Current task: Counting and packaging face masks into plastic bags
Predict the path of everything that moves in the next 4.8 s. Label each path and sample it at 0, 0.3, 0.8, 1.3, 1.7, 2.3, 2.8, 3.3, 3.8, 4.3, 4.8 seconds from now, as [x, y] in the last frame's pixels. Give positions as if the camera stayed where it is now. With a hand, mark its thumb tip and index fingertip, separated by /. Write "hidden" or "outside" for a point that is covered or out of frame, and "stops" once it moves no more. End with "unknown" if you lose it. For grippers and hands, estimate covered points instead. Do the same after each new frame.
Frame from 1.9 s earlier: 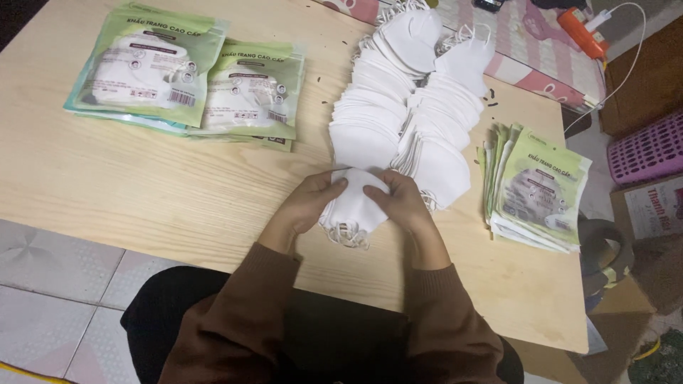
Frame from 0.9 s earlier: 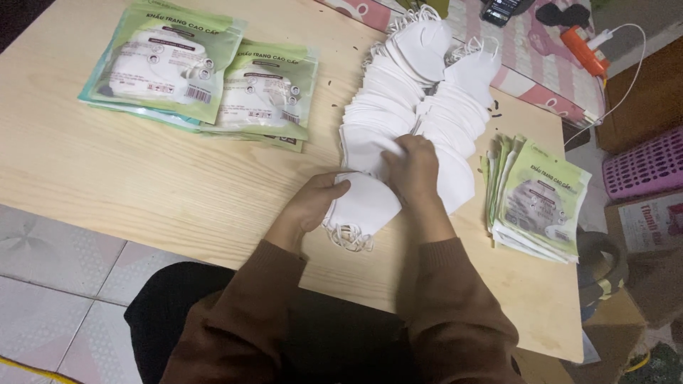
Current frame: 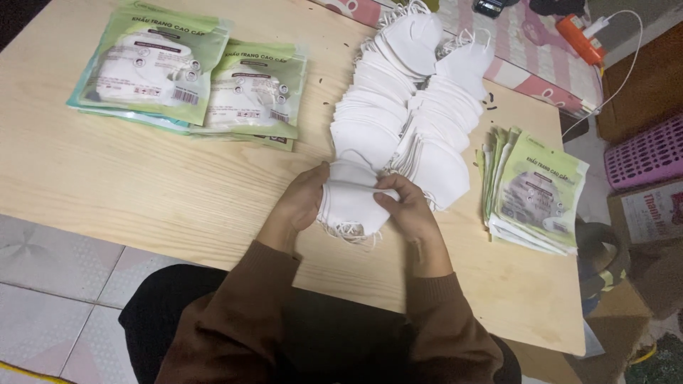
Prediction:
left hand: [327, 166]/[340, 165] [331, 167]/[342, 165] [330, 166]/[342, 164] [344, 178]/[351, 165] [344, 179]/[351, 167] [342, 179]/[348, 168] [339, 170]/[348, 163] [343, 177]/[350, 167] [352, 180]/[357, 171] [350, 179]/[355, 169] [342, 172]/[349, 166]
right hand: [374, 195]/[377, 187] [373, 196]/[377, 187] [387, 186]/[388, 181] [437, 170]/[445, 165] [447, 174]/[463, 170] [474, 163]/[480, 165] [395, 182]/[401, 176] [416, 174]/[425, 171] [380, 183]/[383, 176] [435, 179]/[468, 164] [392, 194]/[405, 171]

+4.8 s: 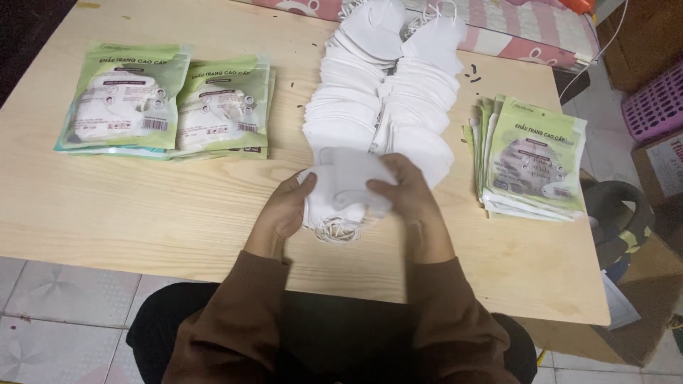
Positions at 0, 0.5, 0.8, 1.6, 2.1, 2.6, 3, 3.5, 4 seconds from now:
stack of white face masks: [335, 205] [340, 201] [340, 202] [337, 203] [325, 200] [336, 184] [334, 188] [338, 191] [330, 185]
left hand: [316, 174]/[325, 166] [324, 182]/[327, 167] [326, 181]/[329, 165] [330, 183]/[330, 165] [310, 176]/[303, 156] [291, 166]/[315, 158] [293, 161]/[315, 160] [296, 147]/[330, 158] [312, 182]/[313, 161]
right hand: [366, 188]/[377, 162] [385, 167]/[391, 153] [420, 167]/[442, 147] [344, 188]/[350, 172] [342, 199]/[339, 182] [338, 206]/[339, 179] [342, 206]/[341, 176] [352, 187]/[346, 173] [387, 160]/[380, 148]

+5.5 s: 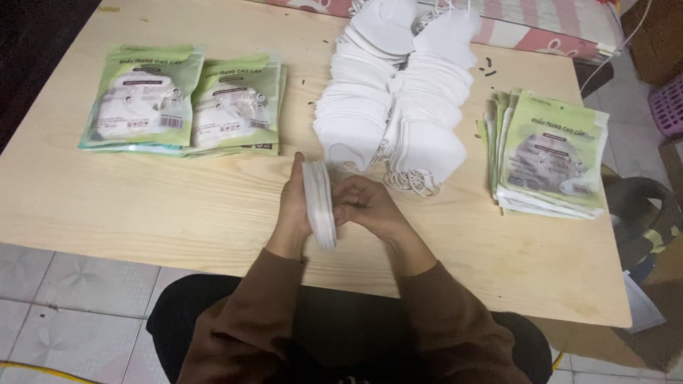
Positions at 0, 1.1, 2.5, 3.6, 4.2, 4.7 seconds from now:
left hand: [298, 155]/[316, 179] [304, 156]/[322, 170] stops
right hand: [333, 213]/[331, 194] [322, 209]/[326, 199] [334, 196]/[325, 182] [325, 209]/[323, 188] [326, 209]/[323, 185] [330, 201]/[324, 179]

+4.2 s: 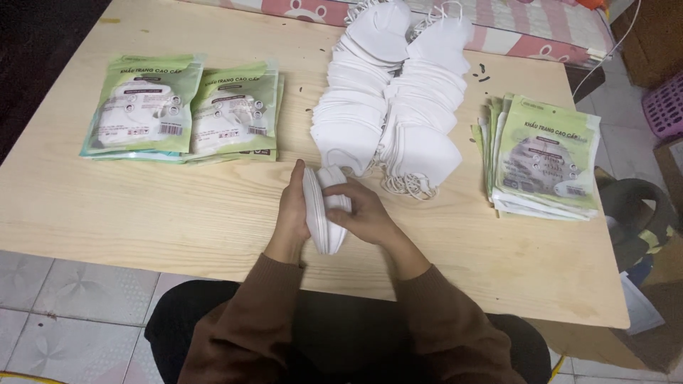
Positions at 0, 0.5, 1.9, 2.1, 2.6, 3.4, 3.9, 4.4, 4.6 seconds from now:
stack of white face masks: [324, 208] [325, 207] [326, 206] [326, 207] [328, 207] [345, 186] [350, 177] [353, 181] [352, 184]
left hand: [303, 159]/[320, 176] [304, 156]/[323, 174] [303, 160]/[320, 176] [303, 159]/[319, 174] [303, 161]/[321, 174] [308, 170]/[286, 158] [341, 198]/[340, 175] [345, 203]/[343, 182] [345, 201]/[346, 183]
right hand: [326, 215]/[323, 191] [330, 207]/[324, 184] [325, 216]/[323, 193] [324, 212]/[321, 189] [324, 211]/[322, 189] [358, 184]/[368, 155] [370, 195]/[373, 164] [365, 192]/[372, 167] [375, 192]/[379, 164]

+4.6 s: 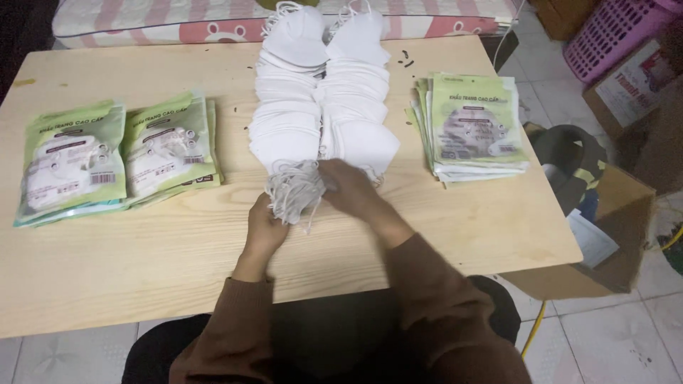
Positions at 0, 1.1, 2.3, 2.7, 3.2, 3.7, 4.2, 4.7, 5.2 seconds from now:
stack of white face masks: [296, 190] [220, 189] [311, 228] [362, 195] [353, 197] [323, 225] [322, 233] [328, 247] [281, 262]
green plastic mask bag: [475, 119] [469, 123] [262, 250] [268, 249] [258, 239] [271, 248] [269, 251] [270, 253] [295, 259]
left hand: [293, 208]/[290, 190] [239, 206]/[213, 190] [305, 246]/[301, 229] [317, 238]/[301, 207] [304, 244]/[299, 216] [306, 231]/[303, 218] [295, 227]/[285, 205] [304, 232]/[293, 205] [343, 254]/[337, 223]
right hand: [319, 192]/[316, 166] [468, 163]/[458, 159] [325, 238]/[318, 224] [371, 206]/[367, 189] [363, 209]/[360, 195] [331, 234]/[328, 221] [327, 247]/[325, 240] [333, 243]/[332, 242] [327, 256]/[319, 247]

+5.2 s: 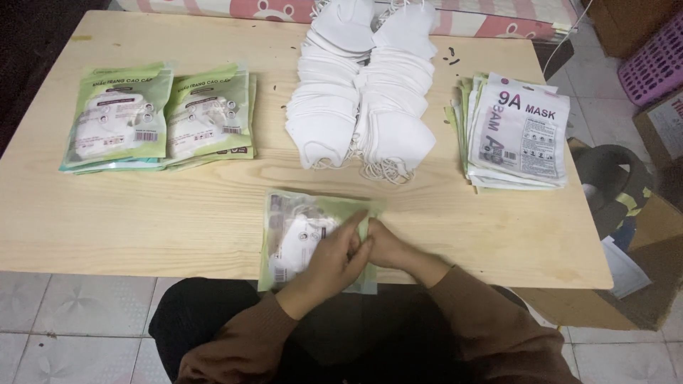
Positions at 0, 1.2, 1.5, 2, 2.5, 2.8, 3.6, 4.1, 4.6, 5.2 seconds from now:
stack of white face masks: [304, 243] [336, 192] [360, 223] [348, 248] [345, 213] [349, 137] [208, 107] stops
green plastic mask bag: [319, 242] [348, 179] [368, 203] [350, 232] [349, 195] [354, 120] [210, 98] stops
left hand: [369, 243]/[367, 211] [328, 201]/[328, 196] [305, 201]/[306, 178] [322, 203]/[319, 192] [286, 181]/[269, 163] [338, 196]/[317, 174] [360, 185]/[353, 166] [319, 177]/[312, 158] [307, 165]/[305, 150] [303, 172]/[305, 162]
right hand: [349, 245]/[342, 235] [380, 194]/[378, 178] [387, 196]/[391, 173] [369, 207]/[367, 194] [364, 222]/[365, 207] [375, 144]/[384, 132] [358, 109]/[366, 94] [408, 138]/[433, 104] [397, 131]/[405, 117] [384, 148]/[397, 118]

